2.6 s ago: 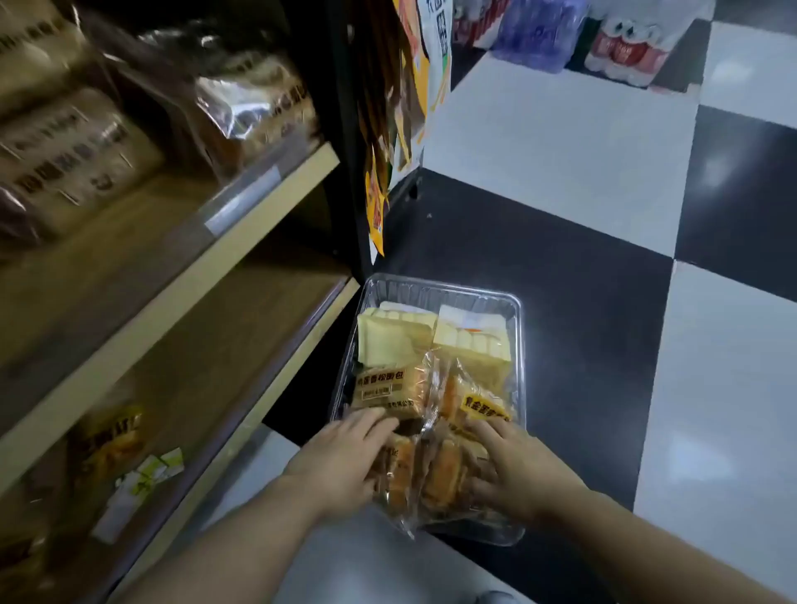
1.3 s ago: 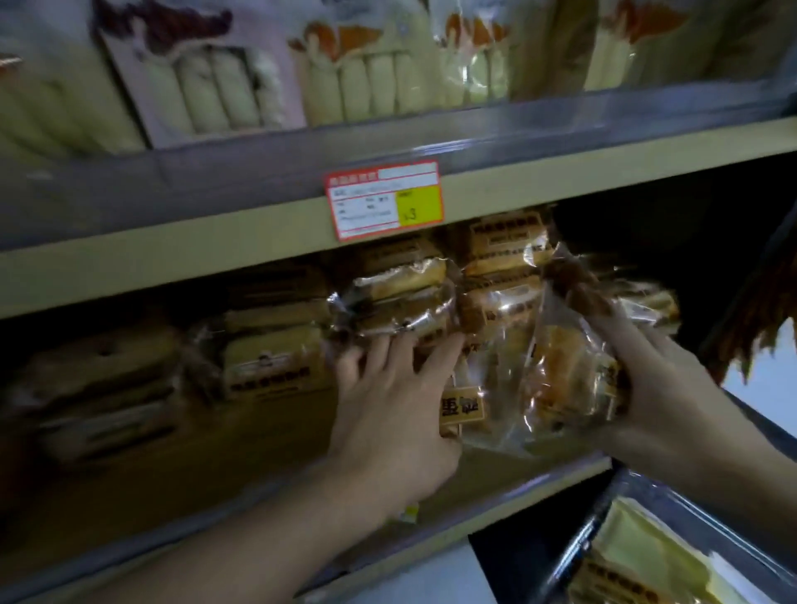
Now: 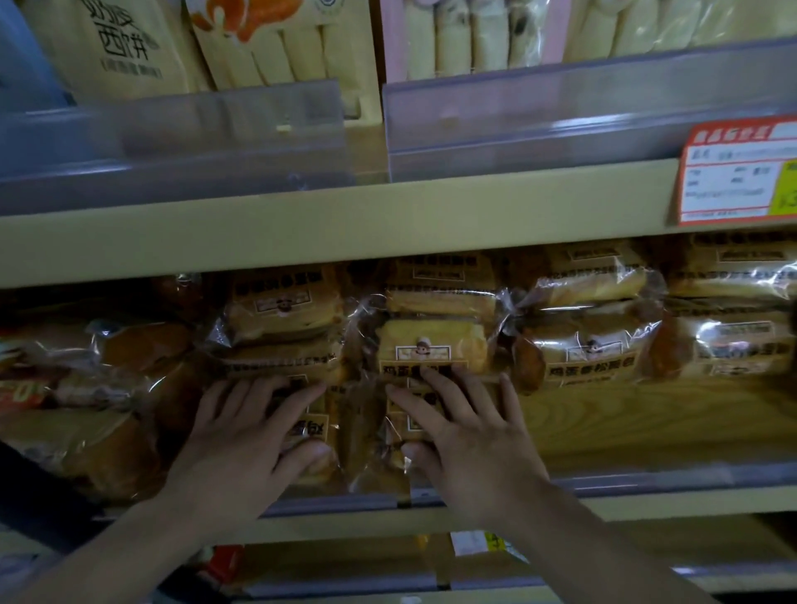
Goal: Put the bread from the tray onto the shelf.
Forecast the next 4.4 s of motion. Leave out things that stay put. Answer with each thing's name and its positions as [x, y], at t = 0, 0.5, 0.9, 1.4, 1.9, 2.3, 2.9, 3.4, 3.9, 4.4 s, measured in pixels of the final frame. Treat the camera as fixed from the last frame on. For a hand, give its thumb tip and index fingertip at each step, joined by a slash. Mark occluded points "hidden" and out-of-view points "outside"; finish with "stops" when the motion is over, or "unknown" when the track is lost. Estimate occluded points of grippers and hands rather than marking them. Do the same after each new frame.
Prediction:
clear-wrapped bread: [426, 423] [468, 427] stops
clear-wrapped bread: outside outside outside outside outside outside [738, 414] [631, 406] [625, 401] [634, 405]
wrapped bread with yellow label: outside outside outside outside outside outside outside [736, 386] [723, 398] [720, 395]
left hand: [320, 432]/[317, 393] [478, 436]/[457, 391] outside outside outside outside [761, 454]/[783, 332] [683, 445]/[640, 331] [670, 412]/[607, 354] [673, 422]/[612, 366]
right hand: [406, 446]/[396, 397] [515, 448]/[506, 398] outside outside outside outside outside [727, 419]/[731, 325] [735, 410]/[722, 348] [738, 420]/[761, 353]

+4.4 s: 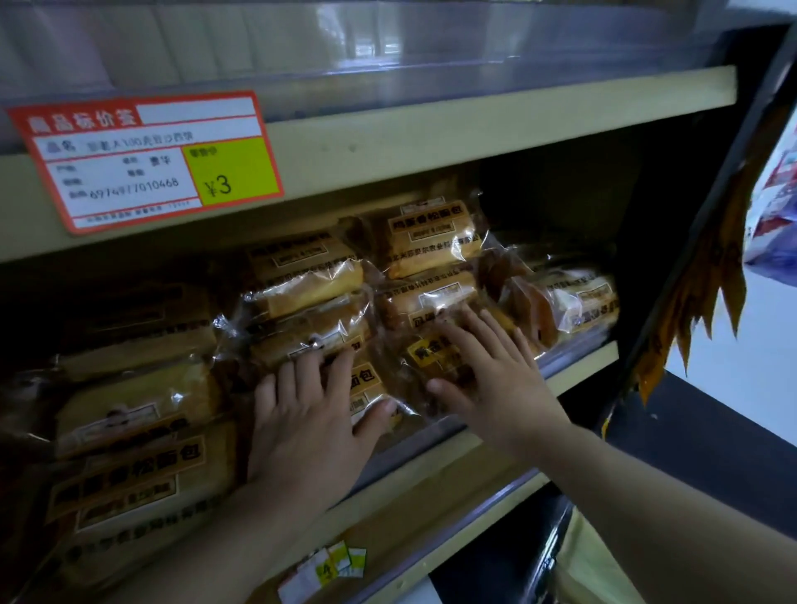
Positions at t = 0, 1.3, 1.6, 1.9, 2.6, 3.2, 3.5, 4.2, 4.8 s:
clear-wrapped bread: [359, 394] hidden hidden hidden hidden hidden [333, 418] stops
wrapped bread with yellow label: [436, 355] hidden hidden hidden hidden [457, 351] stops
clear-wrapped bread: hidden outside outside outside outside outside outside [317, 395] outside
clear-wrapped bread: hidden outside outside outside outside outside outside [480, 347] [107, 380]
left hand: [385, 398]/[342, 361] outside outside outside outside outside [609, 575]/[665, 530] [324, 371]/[362, 288] outside/[14, 345]
right hand: [430, 376]/[438, 313] outside outside outside outside outside outside [486, 426]/[460, 288] [126, 418]/[105, 291]

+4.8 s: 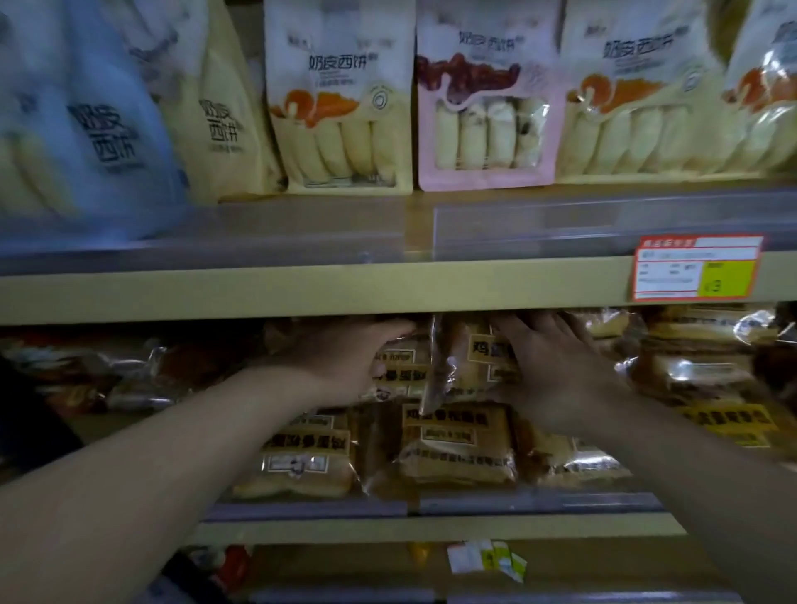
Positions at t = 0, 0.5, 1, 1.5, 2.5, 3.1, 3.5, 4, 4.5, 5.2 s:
clear-wrapped bread: [389, 361] [359, 370] [334, 376] [326, 377] [293, 370] stops
clear-wrapped bread: [483, 359] [465, 368] [463, 370] [460, 370] [463, 378] stops
left hand: [386, 360]/[419, 314] [386, 371]/[383, 315] [368, 371]/[368, 313] [367, 376]/[371, 327] [476, 397]/[473, 349] outside outside outside outside outside
right hand: [477, 386]/[483, 297] [486, 399]/[459, 314] [461, 407]/[435, 326] [421, 391]/[428, 329] [501, 414]/[508, 346] outside outside outside outside outside

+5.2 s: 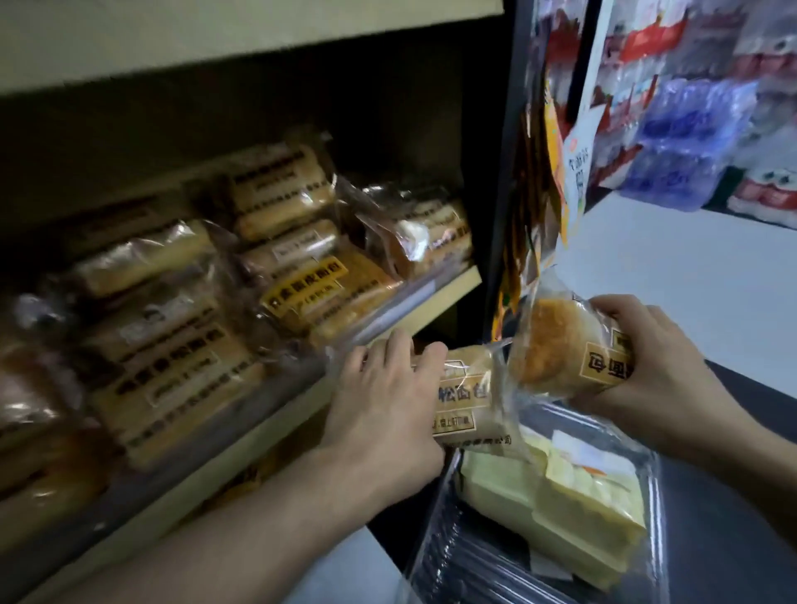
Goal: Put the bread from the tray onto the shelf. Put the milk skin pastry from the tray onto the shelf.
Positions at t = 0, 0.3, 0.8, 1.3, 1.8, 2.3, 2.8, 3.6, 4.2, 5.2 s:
clear-wrapped bread: [463, 396] [267, 283] [138, 269] [141, 270] [140, 279] [111, 316] stops
clear-wrapped bread: [569, 346] [422, 249] [264, 244] [281, 246] [282, 253] [313, 250] stops
yellow milk skin pastry pouch: [504, 473] [504, 473] [504, 473] [504, 473] [504, 473] [504, 473] [504, 473] [506, 478] [503, 475] [517, 484]
yellow milk skin pastry pouch: [589, 501] [589, 501] [589, 501] [589, 501] [589, 501] [589, 501] [589, 501] [598, 515] [598, 509] [605, 511]
left hand: [442, 429]/[452, 343] [309, 339]/[286, 221] [194, 316]/[141, 206] [184, 282]/[137, 234] [202, 296]/[148, 254] [296, 297]/[259, 245] [519, 425]/[514, 390] [487, 533]/[511, 531] [542, 501]/[530, 420] [513, 455]/[541, 441]
right hand: [560, 402]/[574, 311] [434, 312]/[422, 203] [271, 253]/[250, 197] [238, 254]/[240, 199] [256, 272]/[246, 223] [338, 291]/[328, 242] [554, 409]/[555, 392] [597, 566]/[616, 573] [571, 528]/[573, 444] [615, 476]/[602, 469]

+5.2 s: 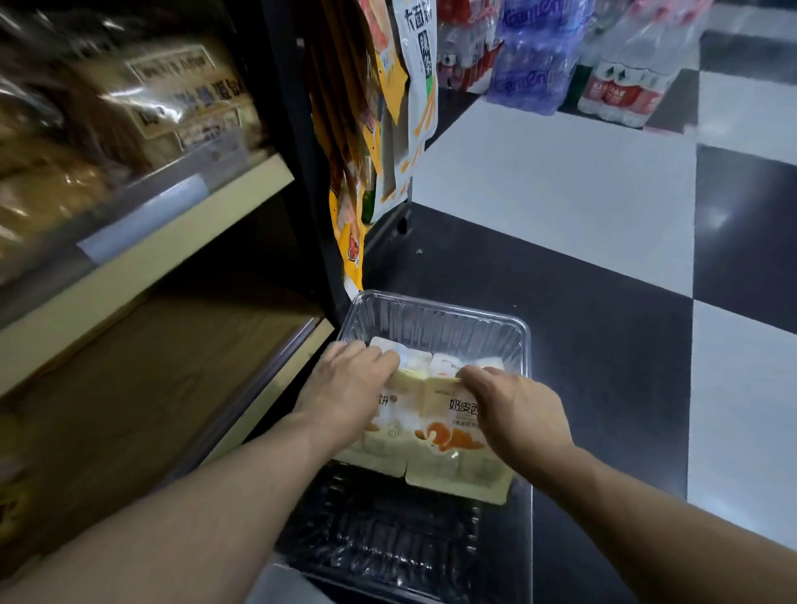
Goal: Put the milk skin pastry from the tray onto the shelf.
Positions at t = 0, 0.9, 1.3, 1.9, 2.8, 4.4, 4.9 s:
yellow milk skin pastry pouch: [401, 355] [401, 355] [401, 355] [401, 355] [401, 355] [401, 355] [369, 437]
yellow milk skin pastry pouch: [463, 365] [463, 365] [463, 365] [463, 365] [463, 365] [463, 365] [448, 458]

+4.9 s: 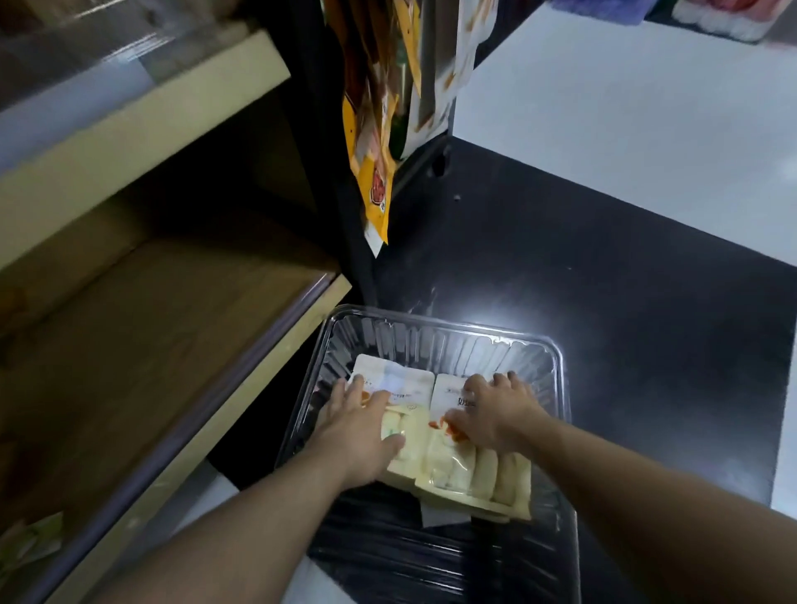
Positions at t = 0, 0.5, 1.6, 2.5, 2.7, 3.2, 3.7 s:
yellow milk skin pastry pouch: [386, 417] [380, 457] [351, 544] hidden hidden hidden hidden
yellow milk skin pastry pouch: [477, 446] [469, 497] [461, 558] hidden hidden hidden hidden
left hand: [402, 430]/[388, 383] [404, 416]/[383, 389] [371, 451]/[370, 466] unknown
right hand: [445, 408]/[469, 383] [438, 442]/[457, 430] [455, 495]/[462, 497] unknown

